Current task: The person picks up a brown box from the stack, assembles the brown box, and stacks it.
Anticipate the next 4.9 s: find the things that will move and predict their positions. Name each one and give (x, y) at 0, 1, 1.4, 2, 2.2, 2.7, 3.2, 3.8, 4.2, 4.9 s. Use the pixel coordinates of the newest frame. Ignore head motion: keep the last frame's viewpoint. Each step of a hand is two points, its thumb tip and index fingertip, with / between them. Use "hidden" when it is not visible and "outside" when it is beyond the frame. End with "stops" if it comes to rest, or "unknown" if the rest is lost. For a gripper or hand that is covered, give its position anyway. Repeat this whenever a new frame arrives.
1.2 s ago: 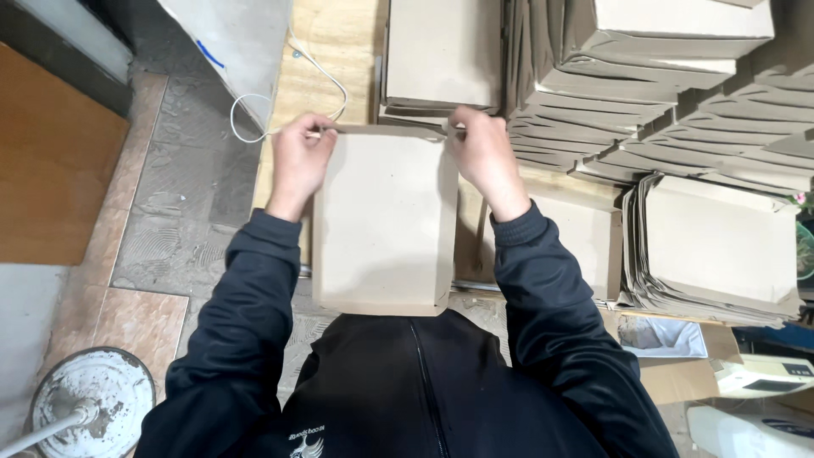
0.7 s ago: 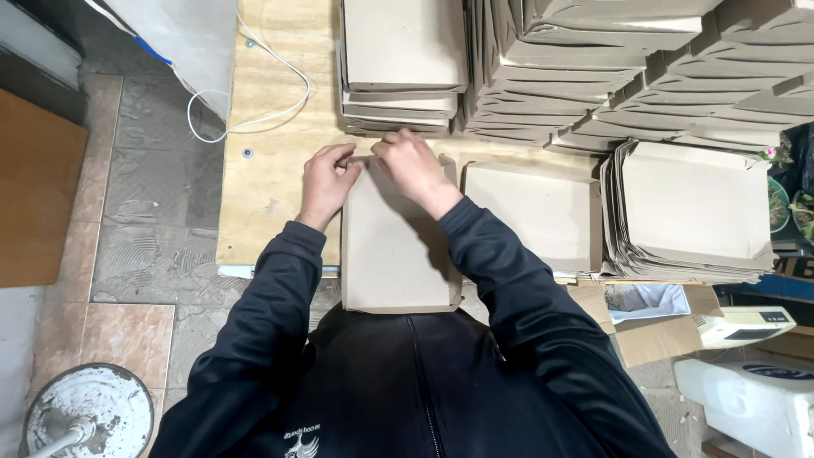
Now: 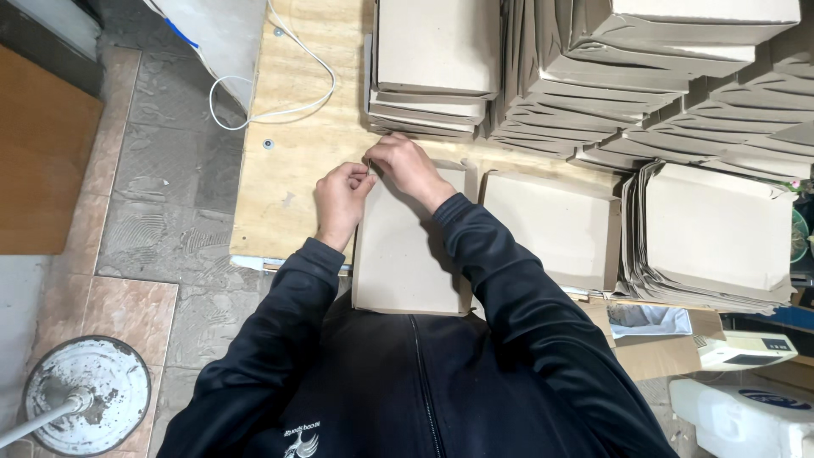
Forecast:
brown cardboard box tray: (413, 238) (412, 240) (415, 228) (384, 215) (385, 217) (391, 211) (393, 213) stops
left hand: (371, 179)/(366, 170) (367, 178)/(367, 180) (369, 216)/(355, 196) (291, 153)/(289, 147) (315, 155)/(315, 149) (328, 165)/(322, 152) (327, 156)/(329, 152) (326, 181)/(325, 168) (325, 170)/(324, 172) (323, 172)/(322, 169)
right hand: (371, 158)/(365, 161) (372, 155)/(366, 157) (391, 132)/(384, 133) (482, 147)/(477, 140) (476, 164)/(470, 156) (372, 153)/(368, 147) (345, 150)/(347, 154) (332, 152)/(329, 150) (330, 153)/(323, 152) (337, 144)/(326, 145)

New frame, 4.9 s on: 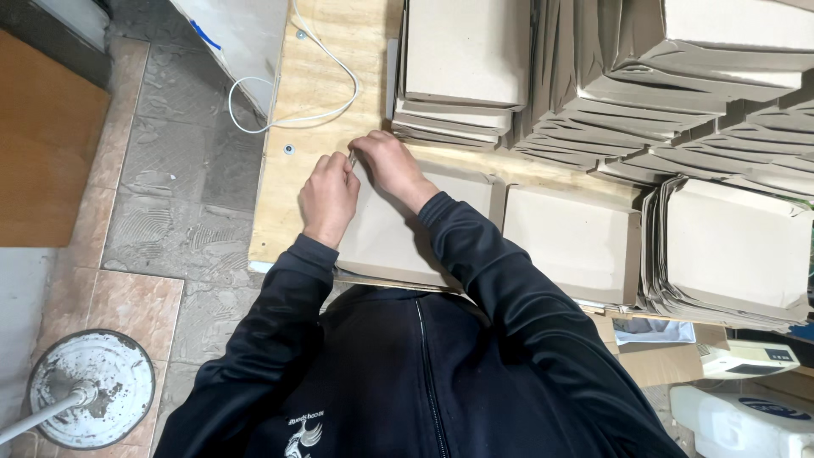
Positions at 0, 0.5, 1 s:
brown cardboard box tray: (415, 225) (392, 221) (436, 235)
left hand: (346, 177)/(346, 175) (321, 173)/(314, 161) (332, 171)/(322, 159)
right hand: (360, 149)/(348, 149) (392, 147)/(386, 131) (535, 259)/(544, 235)

